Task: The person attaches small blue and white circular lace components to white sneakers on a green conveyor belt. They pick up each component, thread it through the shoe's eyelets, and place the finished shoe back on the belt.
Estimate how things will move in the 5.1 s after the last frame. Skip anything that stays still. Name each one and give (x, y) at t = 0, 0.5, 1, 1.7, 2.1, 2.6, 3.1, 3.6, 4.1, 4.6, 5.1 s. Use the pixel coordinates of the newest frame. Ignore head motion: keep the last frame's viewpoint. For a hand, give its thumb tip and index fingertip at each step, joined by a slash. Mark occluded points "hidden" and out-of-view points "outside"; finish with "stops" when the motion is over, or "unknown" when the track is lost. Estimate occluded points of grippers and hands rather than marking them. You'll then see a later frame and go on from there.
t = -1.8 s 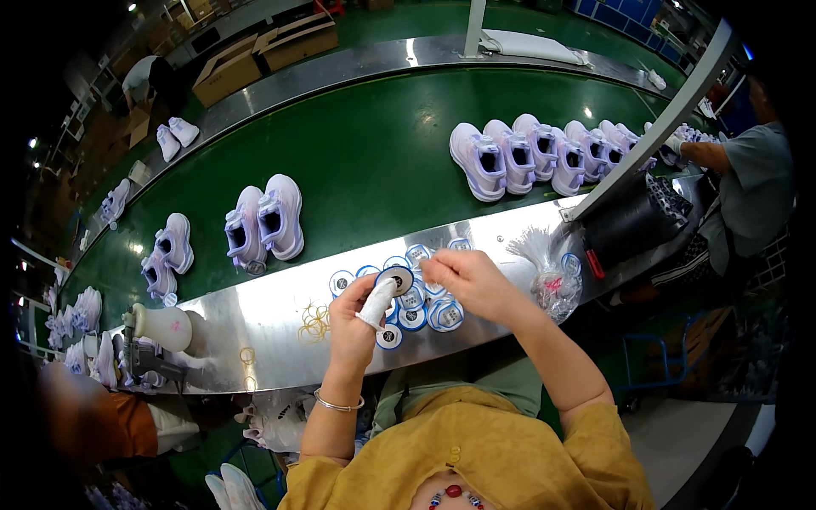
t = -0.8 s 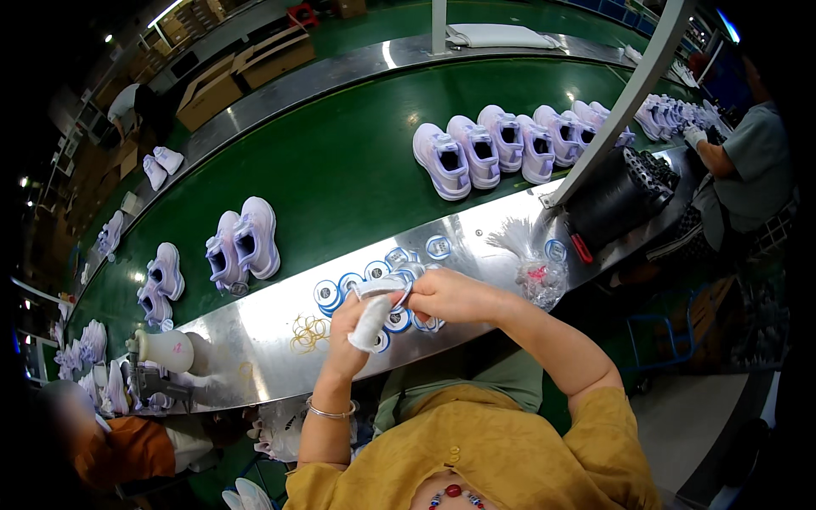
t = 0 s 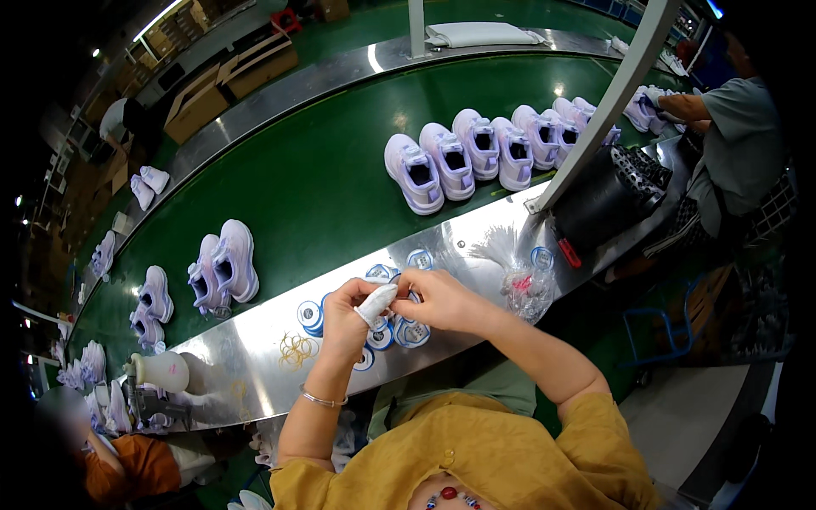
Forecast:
round blue and white tags on a plastic loop: (403, 289) (439, 259) (469, 199) (457, 205) (437, 209) (441, 211) (432, 210) (437, 204) stops
left hand: (389, 293)/(387, 292) (417, 248)/(415, 254) (426, 208)/(429, 202) (434, 213)/(431, 204) (433, 211)/(431, 206) (430, 204)/(431, 202) (426, 198)/(426, 201) (429, 202)/(427, 194) (438, 186)/(436, 188) (435, 195)/(434, 195) (437, 195)/(435, 196)
right hand: (397, 304)/(398, 291) (434, 266)/(431, 252) (471, 195)/(470, 197) (462, 204)/(458, 204) (449, 199)/(444, 200) (456, 204)/(453, 208) (444, 199)/(442, 204) (451, 198)/(447, 187) (457, 185)/(455, 186) (445, 187)/(442, 183) (447, 184)/(443, 174)

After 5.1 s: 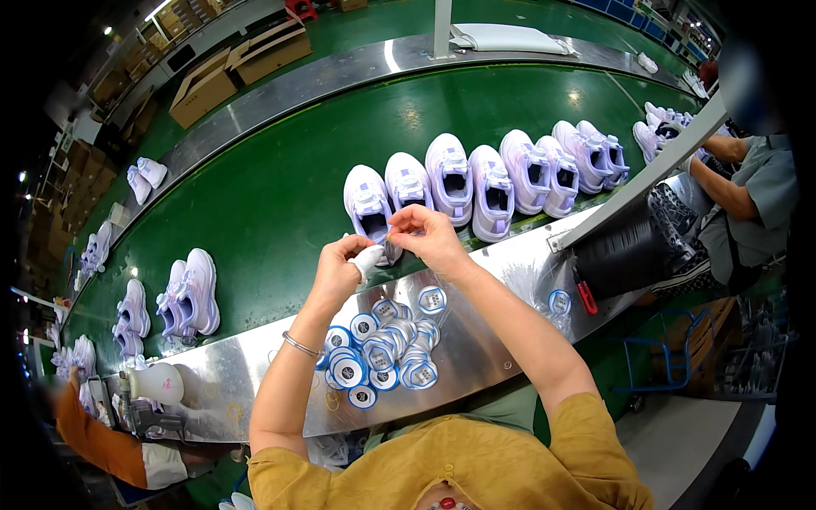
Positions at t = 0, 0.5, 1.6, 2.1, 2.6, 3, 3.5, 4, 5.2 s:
round blue and white tag: (432, 300) (432, 300) (432, 300) (432, 300) (432, 300) (432, 300) (458, 275) (495, 289) (482, 301)
thin clear plastic loop fastener: hidden hidden hidden (545, 259) (573, 234) (598, 221) hidden hidden (518, 296)
left hand: (379, 250)/(379, 249) (384, 253)/(382, 250) (414, 326)/(421, 303) (555, 323)/(559, 292) (562, 328)/(562, 297) (557, 322)/(567, 289) (450, 367)/(451, 351) (460, 357)/(461, 341) (511, 311)/(509, 305)
right hand: (392, 237)/(390, 222) (389, 242)/(388, 222) (554, 247)/(556, 243) (545, 252)/(544, 252) (576, 215)/(574, 220) (591, 221)/(586, 220) (474, 288)/(476, 264) (506, 291)/(514, 290) (522, 300)/(526, 299)

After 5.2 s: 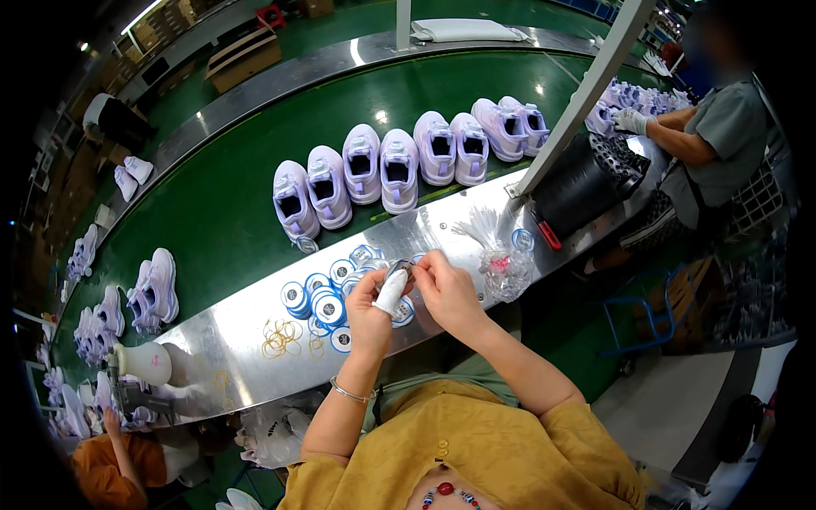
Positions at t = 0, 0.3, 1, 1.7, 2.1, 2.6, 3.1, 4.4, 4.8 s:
round blue and white tag: (400, 273) (400, 269) (387, 341) (389, 307) (392, 304) (420, 296) hidden (404, 255) (402, 245)
round blue and white tag with black center: (329, 309) (329, 309) (329, 309) (329, 309) (349, 290) (366, 286) (376, 274) (421, 225) (420, 210)
thin clear plastic loop fastener: (413, 264) (414, 267) (381, 341) (371, 295) (375, 289) (389, 287) (396, 291) (403, 260) (405, 246)
left hand: (402, 279)/(402, 273) (404, 284)/(403, 272) (379, 352)/(370, 343) (343, 316)/(338, 289) (352, 319)/(350, 288) (375, 306)/(369, 294) (377, 298)/(369, 289) (398, 263)/(394, 257) (398, 245)/(386, 238)
right hand: (416, 268)/(423, 267) (419, 265)/(418, 263) (388, 351)/(387, 346) (370, 293)/(382, 303) (370, 293)/(380, 298) (390, 290)/(393, 293) (406, 297)/(418, 301) (406, 266)/(401, 254) (414, 248)/(416, 250)

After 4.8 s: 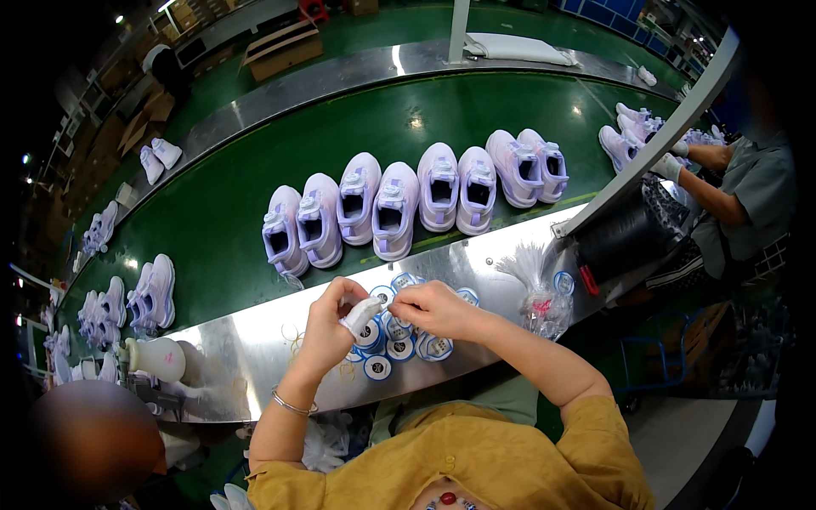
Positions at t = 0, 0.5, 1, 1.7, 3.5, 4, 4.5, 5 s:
white and lilac sneaker: (358, 198) (361, 182) (466, 150) (498, 159) stops
white and lilac sneaker: (395, 210) (397, 207) (502, 170) (475, 175) stops
round blue and white tag: (386, 301) (443, 253) (518, 257) hidden (470, 226) (471, 227) (462, 225) (459, 232)
round blue and white tag with black center: (381, 298) (446, 249) (527, 247) hidden (479, 219) (479, 221) (469, 219) (465, 227)
thin clear plastic loop fastener: (386, 306) (438, 238) (517, 245) (507, 205) (474, 205) (476, 210) (464, 211) (458, 218)
left hand: (375, 307)/(365, 296) (371, 239)/(384, 229) (492, 190)/(502, 183) (451, 226)/(445, 222) (473, 212)/(469, 210) (462, 205)/(458, 205) (456, 224)/(456, 204) (459, 231)/(447, 190)
right hand: (397, 308)/(400, 308) (438, 239)/(441, 242) (519, 246)/(519, 250) (508, 204)/(509, 210) (479, 205)/(473, 203) (481, 205)/(482, 209) (472, 211)/(468, 214) (465, 218)/(461, 219)

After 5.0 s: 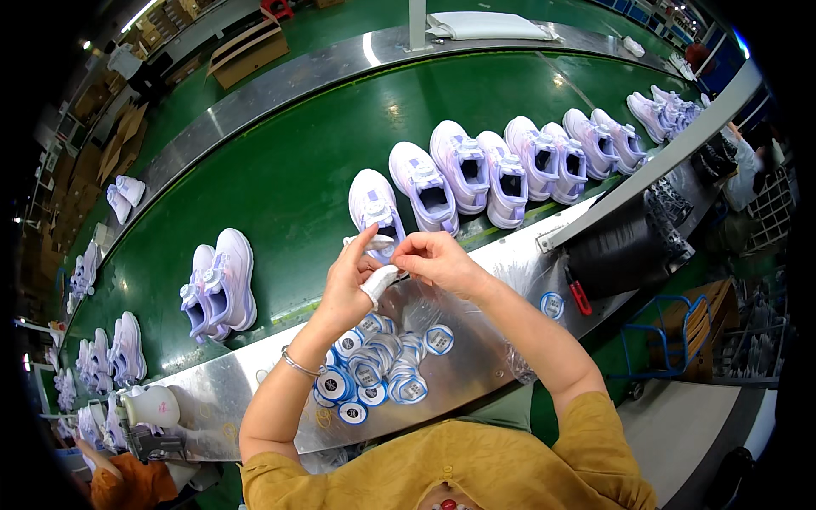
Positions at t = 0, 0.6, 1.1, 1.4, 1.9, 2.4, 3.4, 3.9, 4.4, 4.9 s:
round blue and white tag with black center: (398, 274) (394, 284) (390, 292) (390, 293) (388, 285) hidden hidden (397, 279) stops
thin clear plastic loop fastener: (391, 261) (376, 274) (393, 257) (391, 261) (389, 262) (393, 264) hidden hidden hidden hidden
thin clear plastic loop fastener: hidden hidden hidden hidden hidden hidden hidden (514, 234) (554, 196) (532, 245)
left hand: (393, 277)/(375, 225) (385, 279)/(378, 224) (386, 275)/(385, 264) (386, 275)/(385, 265) (387, 277)/(384, 266) (389, 279)/(387, 270) (416, 294)/(416, 262) (547, 309)/(551, 277) (543, 321)/(550, 291) (494, 364)/(496, 345)
right hand: (398, 262)/(395, 262) (386, 277)/(383, 276) (407, 258)/(401, 256) (402, 264)/(396, 260) (401, 263)/(397, 261) (401, 267)/(402, 265) (542, 242)/(542, 241) (516, 234)/(517, 220) (563, 192)/(559, 194) (498, 321)/(498, 297)

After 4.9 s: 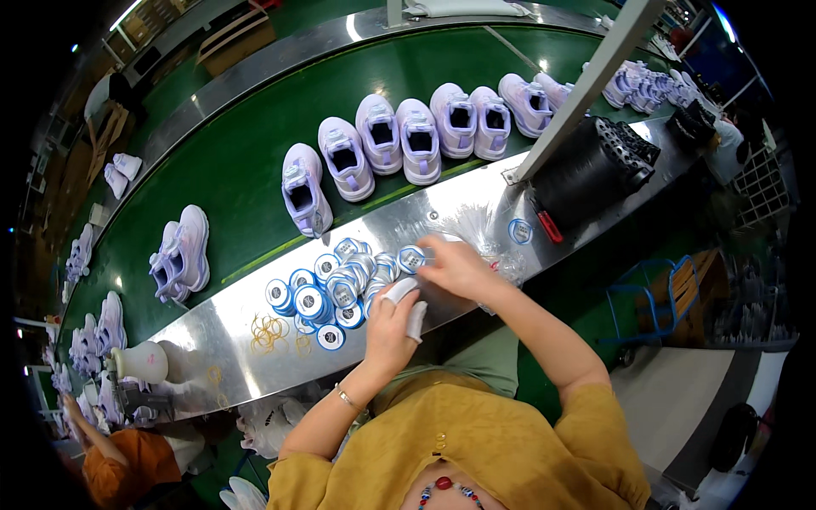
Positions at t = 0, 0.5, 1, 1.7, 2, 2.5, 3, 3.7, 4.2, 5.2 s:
round blue and white tag: (411, 259) (419, 246) (409, 283) (417, 281) (413, 282) (410, 277) (412, 277) (421, 332) (406, 296) hidden
thin clear plastic loop fastener: (446, 190) (423, 241) (412, 270) (432, 280) (424, 277) (418, 273) (420, 272) (420, 327) (398, 294) (392, 273)
left hand: (418, 312)/(416, 292) (401, 307)/(394, 290) (408, 298)/(400, 303) (415, 292)/(412, 278) (412, 297)/(405, 281) (411, 300)/(403, 280) (416, 301)/(411, 280) (420, 332)/(419, 330) (366, 314)/(351, 292) (375, 302)/(358, 271)
right hand: (422, 269)/(423, 247) (419, 251)/(429, 251) (419, 276)/(421, 274) (442, 287)/(427, 264) (428, 282)/(414, 263) (428, 279)/(417, 264) (427, 281)/(422, 267) (430, 336)/(429, 330) (400, 299)/(402, 300) (390, 274)/(400, 281)

